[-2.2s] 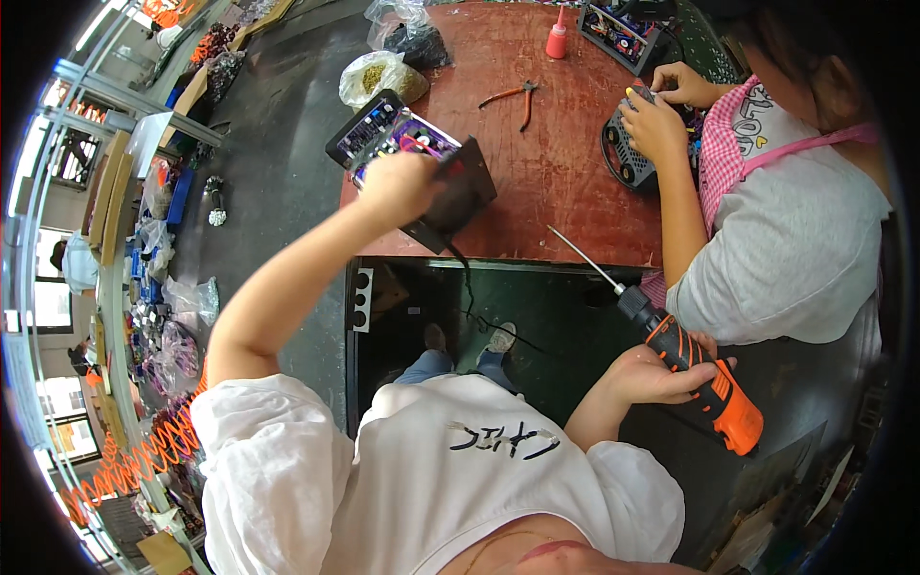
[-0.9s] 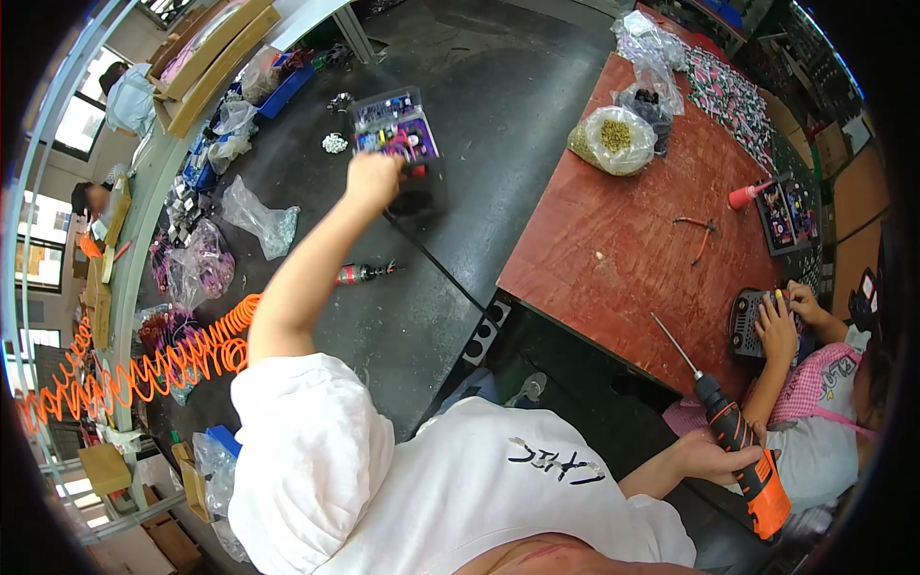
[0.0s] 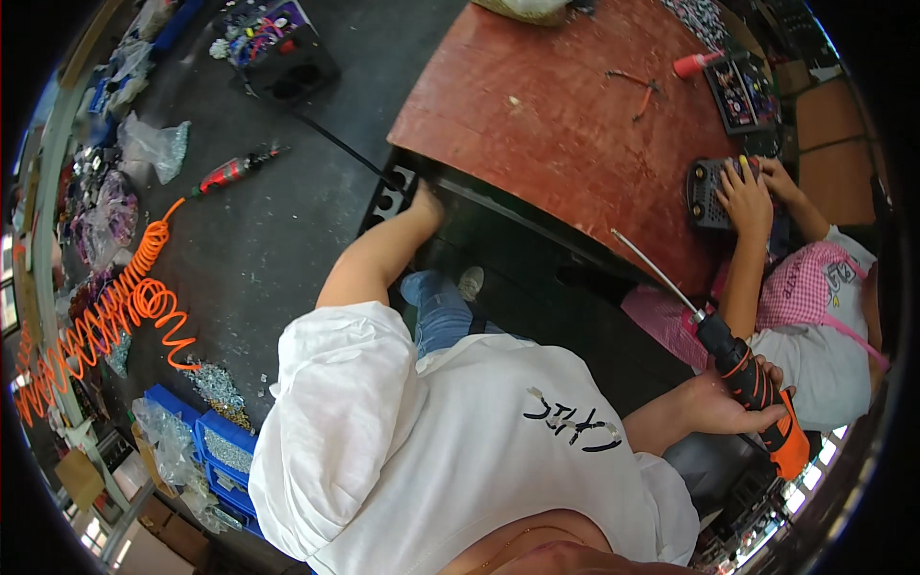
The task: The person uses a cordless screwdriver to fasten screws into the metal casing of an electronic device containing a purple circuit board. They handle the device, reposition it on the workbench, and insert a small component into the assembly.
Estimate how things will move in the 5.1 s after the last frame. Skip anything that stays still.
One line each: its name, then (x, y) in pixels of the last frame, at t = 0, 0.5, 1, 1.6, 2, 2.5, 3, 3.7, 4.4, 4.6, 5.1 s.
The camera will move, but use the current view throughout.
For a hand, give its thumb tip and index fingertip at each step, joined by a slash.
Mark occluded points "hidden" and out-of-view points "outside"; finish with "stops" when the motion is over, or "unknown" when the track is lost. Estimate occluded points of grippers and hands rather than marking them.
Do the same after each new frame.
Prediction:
black metal device with purple circuit board and power cord: (743, 93) (743, 93) (743, 93) (743, 93) (743, 93) (743, 93) (743, 93) (609, 121) (559, 85) (563, 90) (578, 98)
orange and black electric screwdriver: (753, 388) (742, 360) (727, 314) (752, 353) (765, 385) (780, 364) (771, 341) (723, 330) (685, 361) (692, 363) (705, 351)
left hand: (424, 223)/(425, 210) (377, 366)/(358, 359) (108, 365)/(105, 380) (242, 295)/(226, 288) (327, 204)/(313, 191) (501, 79)/(498, 72) (545, 15)/(550, 22) (589, 103)/(578, 70) (530, 34)/(548, 32) (543, 30)/(556, 18) (534, 77)/(553, 67)
right hand: (782, 411)/(788, 381) (770, 383)/(779, 355) (762, 314)/(755, 290) (768, 355)/(788, 340) (768, 382)/(790, 394) (807, 390)/(808, 372) (813, 364)/(807, 328) (757, 354)/(746, 330) (713, 375)/(705, 358) (717, 375)/(711, 359) (731, 364)/(722, 343)

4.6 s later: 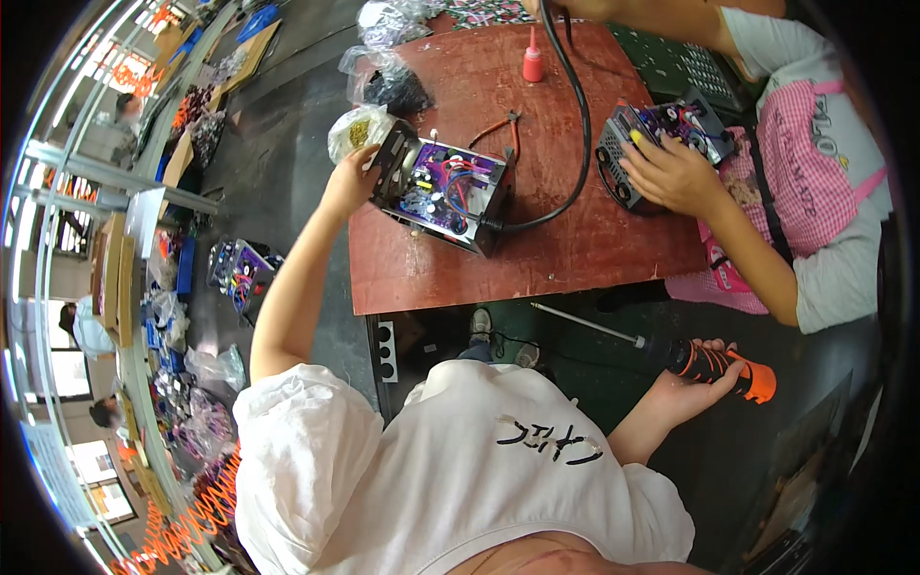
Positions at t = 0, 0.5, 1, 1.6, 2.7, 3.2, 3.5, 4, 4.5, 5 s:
orange and black electric screwdriver: (709, 367) (704, 364) (709, 383) (665, 282) (539, 150) (546, 176) stops
left hand: (376, 168)/(377, 147) (402, 211)/(409, 188) (406, 234)/(393, 206) (390, 231)/(385, 206) (392, 246)/(396, 224) (420, 303)/(412, 288) (433, 394)/(418, 391) outside outside outside
right hand: (743, 364)/(735, 343) (749, 346)/(729, 327) (750, 371)/(737, 351) (686, 278)/(677, 272) (573, 155)/(544, 164) (570, 133)/(554, 138) (486, 73)/(477, 65) outside outside outside

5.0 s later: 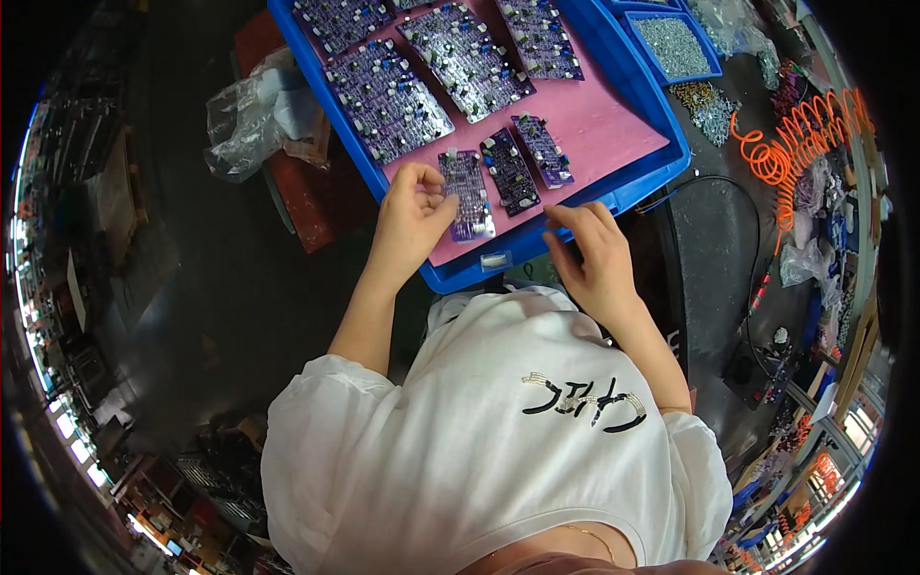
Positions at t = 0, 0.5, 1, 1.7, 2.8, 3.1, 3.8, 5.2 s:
small purple display circuit board: (466, 194) (667, 273) (665, 433) (633, 481) (650, 508) (653, 491) (647, 487) (661, 490)
left hand: (453, 201)/(438, 183) (626, 229)/(640, 228) (663, 407)/(672, 400) (654, 454)/(642, 455) (678, 485)/(685, 477) (668, 482)/(681, 475) (663, 477)/(679, 478) (667, 489)/(675, 496)
right hand: (550, 244)/(551, 210) (683, 288)/(693, 272) (669, 455)/(670, 449) (623, 499)/(627, 506) (638, 529)/(642, 529) (641, 506)/(642, 507) (642, 503)/(642, 505) (653, 499)/(652, 501)

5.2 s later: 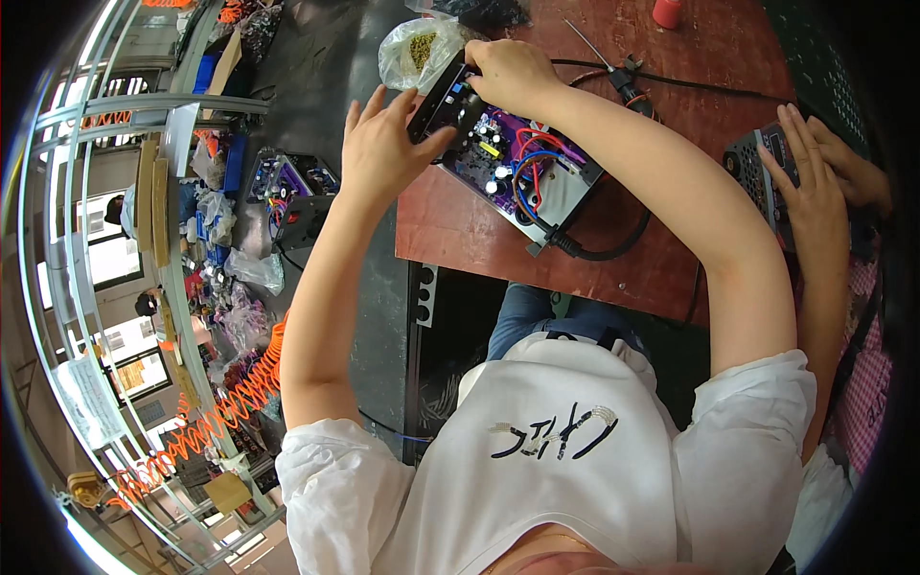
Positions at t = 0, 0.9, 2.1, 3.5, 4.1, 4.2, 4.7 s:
black metal device with purple circuit board and power cord: (506, 158) (516, 156) (511, 153) (519, 157) (521, 149) stops
orange and black electric screwdriver: (637, 101) (637, 101) (651, 115) (676, 169) (658, 323) (667, 325) (694, 208)
small purple display circuit board: (454, 103) (445, 97) (426, 91) (442, 100) (452, 94) (454, 96) (462, 99)
left hand: (437, 131)/(414, 93) (430, 121)/(403, 111) (411, 112)/(403, 102) (432, 123)/(410, 114) (436, 117)/(415, 106) (436, 119)/(416, 107) (441, 128)/(450, 78)
right hand: (472, 79)/(476, 67) (678, 137)/(691, 123) (623, 102)/(634, 76) (653, 120)/(652, 121) (657, 324)/(652, 278) (660, 325)/(659, 276) (638, 185)/(643, 121)

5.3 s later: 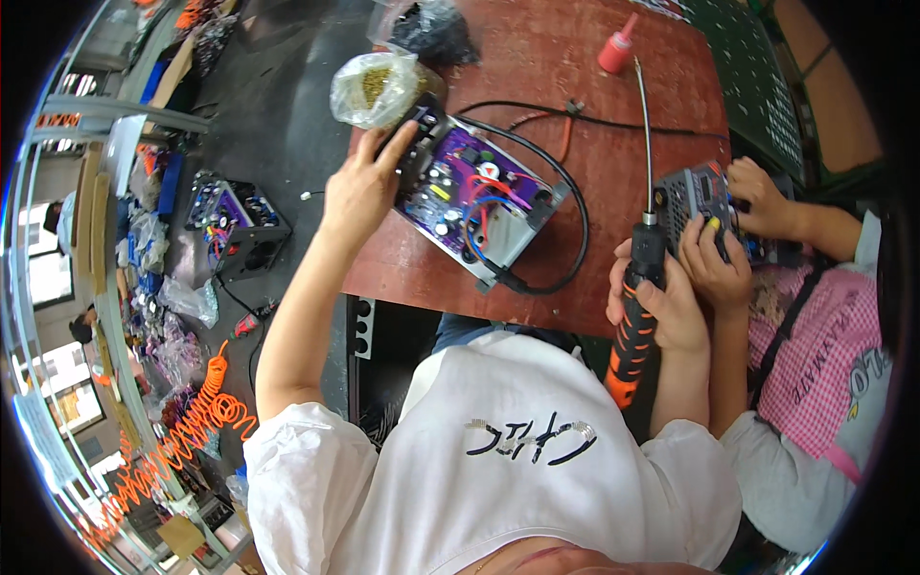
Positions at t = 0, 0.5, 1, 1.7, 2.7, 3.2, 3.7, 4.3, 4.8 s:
orange and black electric screwdriver: (637, 316) (635, 355) (609, 367) (611, 331) (618, 230) (621, 244) (606, 259) (604, 255) (605, 243)
left hand: (390, 169)/(413, 125) (379, 164)/(403, 121) (378, 168)/(400, 123) (389, 164)/(412, 122) (414, 137)/(397, 122) (415, 142)/(394, 142) stops
right hand: (642, 286)/(620, 247) (664, 337)/(618, 298) (608, 396)/(590, 340) (630, 360)/(603, 300) (674, 243)/(626, 195) (674, 261)/(622, 210) (653, 270)/(605, 225) (638, 264)/(605, 221) (632, 245)/(602, 209)

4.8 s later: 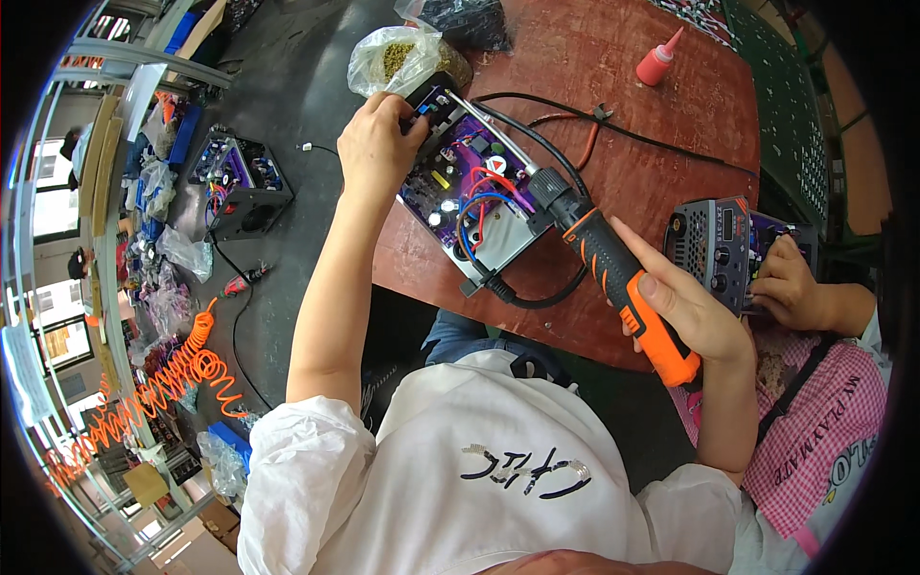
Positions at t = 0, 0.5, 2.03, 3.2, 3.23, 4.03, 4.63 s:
orange and black electric screwdriver: (612, 270) (617, 266) (622, 252) (610, 255) (608, 254) (644, 291) (610, 300)
small purple display circuit board: (430, 108) (430, 105) (430, 108) (428, 108) (427, 108) (416, 126) (417, 125)
left hand: (422, 119)/(406, 116) (422, 118)/(406, 116) (424, 120)/(406, 116) (423, 119)/(407, 116) (424, 119)/(407, 116) (402, 161)/(370, 129) (405, 160)/(372, 123)
right hand: (643, 280)/(617, 232) (646, 273)/(619, 229) (654, 251)/(624, 212) (649, 275)/(617, 217) (647, 277)/(615, 219) (707, 343)/(661, 254) (673, 347)/(631, 262)

